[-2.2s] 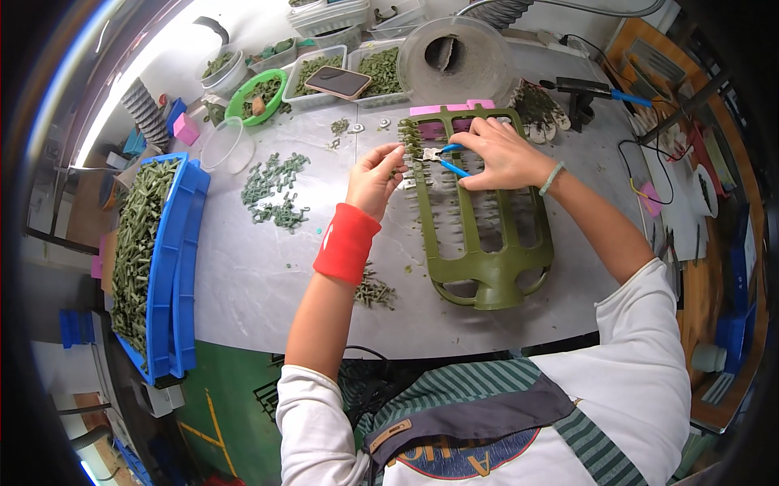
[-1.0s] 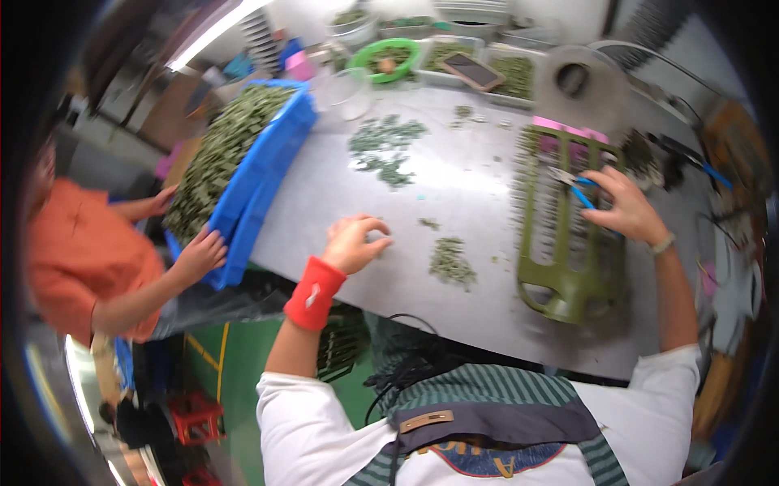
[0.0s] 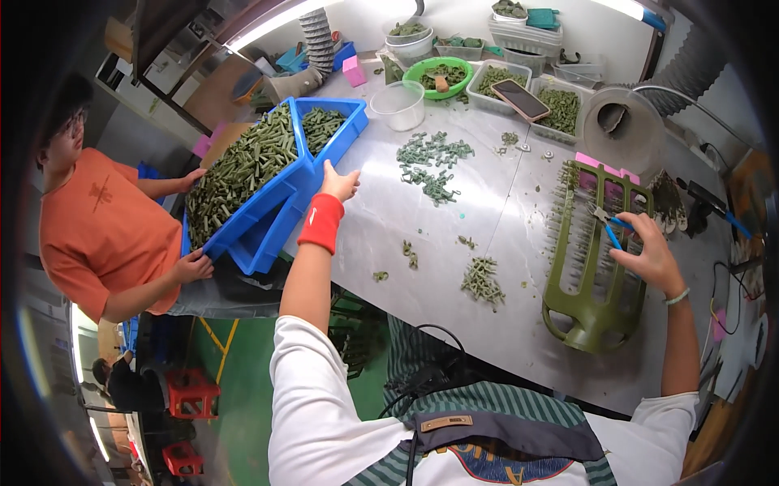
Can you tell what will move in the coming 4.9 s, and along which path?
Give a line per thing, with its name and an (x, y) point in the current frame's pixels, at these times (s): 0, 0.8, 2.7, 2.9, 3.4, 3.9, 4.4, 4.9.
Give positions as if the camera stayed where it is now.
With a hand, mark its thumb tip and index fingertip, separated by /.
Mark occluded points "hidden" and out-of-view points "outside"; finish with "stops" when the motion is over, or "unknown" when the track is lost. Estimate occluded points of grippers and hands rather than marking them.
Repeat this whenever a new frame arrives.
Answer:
blue-handled cutting pliers: (611, 226) (617, 234) (598, 198) (597, 197) (596, 189) (598, 190) (594, 185) (641, 232)
bunch of small green clipped parts: hidden hidden (556, 169) (557, 168) (564, 171) (541, 177) (559, 163) (502, 202)
left hand: (359, 171)/(327, 158) (340, 163)/(320, 153) (550, 166)/(551, 167) (547, 156)/(549, 157) (565, 177)/(562, 174) (547, 154)/(548, 156) (567, 168)/(565, 167) (500, 207)/(497, 208)
right hand: (618, 254)/(622, 220) (622, 269)/(630, 233) (604, 224)/(603, 199) (602, 223)/(604, 190) (605, 210)/(600, 198) (598, 215)/(601, 185) (602, 207)/(596, 189) (642, 264)/(642, 226)

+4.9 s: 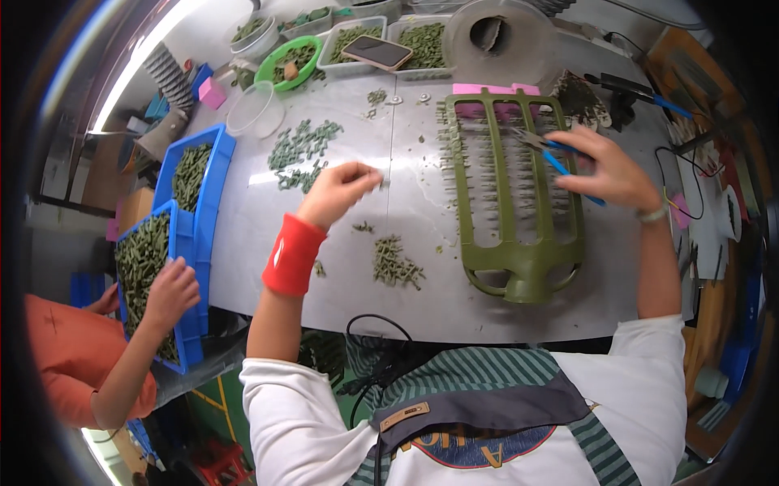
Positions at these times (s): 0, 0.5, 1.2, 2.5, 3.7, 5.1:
blue-handled cutting pliers: (549, 151) (624, 234) (613, 248) (617, 254) stops
olive green spiked rack: (516, 194) (516, 194) (516, 194) (588, 230) (523, 217) (524, 199)
bunch of small green clipped parts: (369, 180) (313, 269) (303, 263) stops
left hand: (377, 180)/(376, 181) (315, 264)/(311, 258) (406, 276)/(410, 256) (498, 112)/(500, 88) (390, 148)/(397, 110) (307, 263)/(306, 254)
right hand: (564, 183)/(551, 140) (622, 255)/(624, 222) (604, 259)/(619, 239) (626, 326)/(621, 307) (585, 282)/(575, 276) (606, 260)/(598, 264)

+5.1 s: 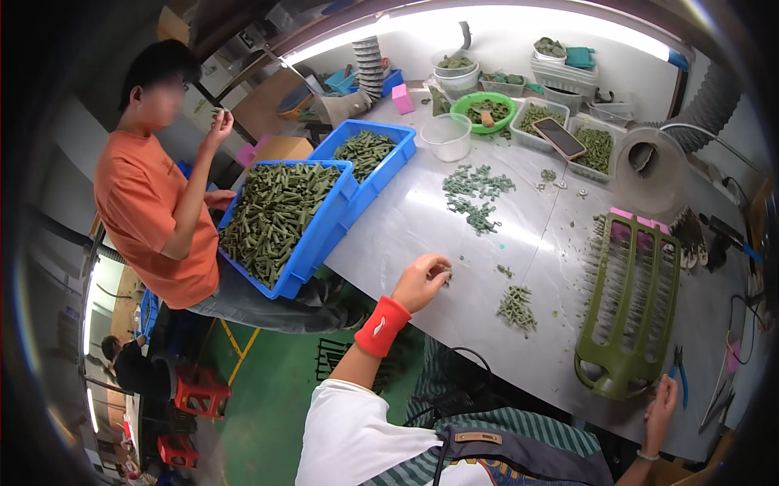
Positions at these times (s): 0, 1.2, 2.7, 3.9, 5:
left hand: (446, 274)/(448, 267) (406, 264)/(408, 258) (418, 274)/(420, 268) (369, 212)/(352, 179) (437, 246)/(436, 232)
right hand: (666, 377)/(658, 380) (672, 414)/(669, 414) (717, 376)/(721, 364) (550, 381)/(541, 374) (767, 252)/(763, 258)

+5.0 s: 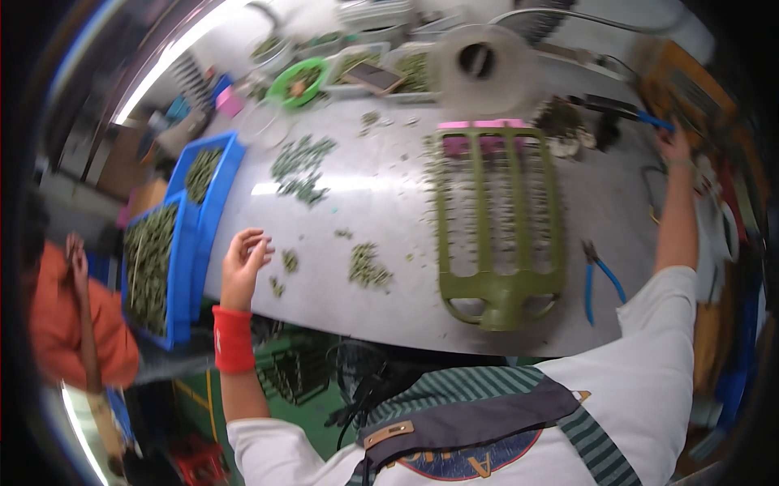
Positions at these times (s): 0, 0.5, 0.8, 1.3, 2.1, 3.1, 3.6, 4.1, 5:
left hand: (268, 242)/(265, 229) (283, 237)/(282, 233) (290, 247)/(287, 246) (308, 253)/(300, 248) (347, 243)/(343, 234) (340, 189)/(341, 185) (328, 190)/(329, 181) (334, 198)/(334, 192) (171, 261)/(167, 262)
right hand: (679, 119)/(675, 125) (682, 115)/(671, 109) (682, 126)/(674, 116) (676, 133)/(666, 125) (671, 140)/(663, 134) (667, 146)/(658, 135) (665, 149)/(657, 136) (667, 154)/(660, 141) (676, 163)/(668, 153)

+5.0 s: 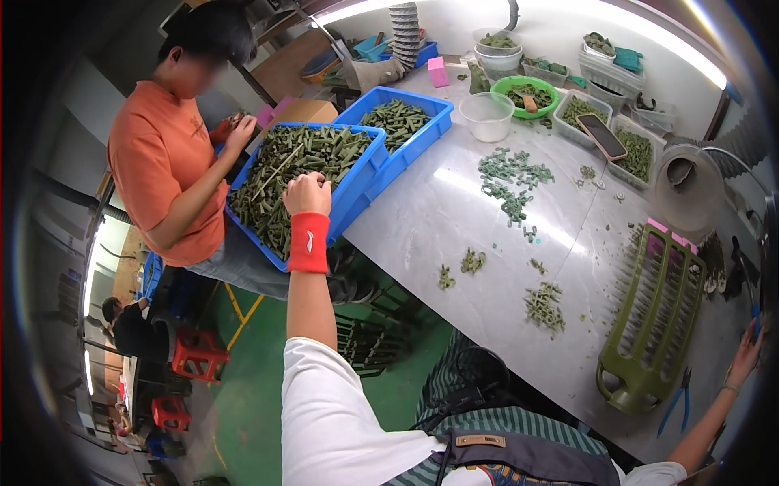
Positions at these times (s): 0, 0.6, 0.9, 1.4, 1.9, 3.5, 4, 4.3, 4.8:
blue-handled soldering iron: (750, 289) (752, 293) (752, 294) (750, 294) (753, 294) (752, 310) (754, 322) (753, 324) (730, 335)
small olive green tubular part: (324, 180) (369, 171) (390, 175) (390, 180) (392, 183) hidden hidden hidden hidden
left hand: (327, 183)/(322, 182) (364, 184)/(359, 172) (378, 189)/(377, 176) (377, 196)/(367, 185) (379, 198)/(369, 187) (430, 177)/(430, 160) (524, 236)/(520, 228) (540, 231)/(541, 220) (641, 223)/(644, 217)

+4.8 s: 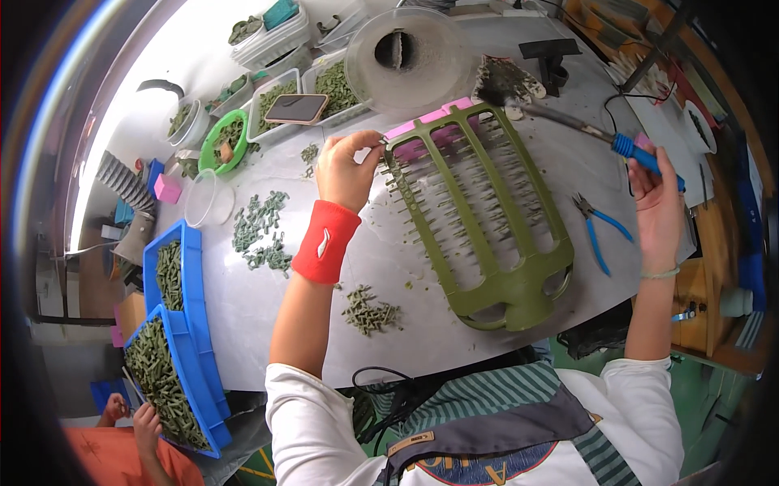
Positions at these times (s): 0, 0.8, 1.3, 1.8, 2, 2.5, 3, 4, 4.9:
blue-handled soldering iron: (590, 131) (492, 149) (490, 148) (556, 140) (608, 114) (627, 99) (572, 77) (560, 82) (566, 157)
left hand: (380, 150)/(378, 140) (380, 151)/(379, 142) (383, 152)/(383, 145) (317, 148)/(314, 142) (330, 143)/(329, 140) (347, 95)/(348, 96) (344, 93)/(346, 95) (319, 135)/(322, 131) (366, 230)/(364, 225)
right hand: (662, 154)/(648, 144) (559, 132)/(541, 137) (557, 131)/(539, 136) (637, 140)/(621, 137) (676, 145)/(664, 135) (681, 127)/(669, 118) (606, 92)/(597, 85) (585, 97)/(578, 89) (648, 180)/(629, 159)

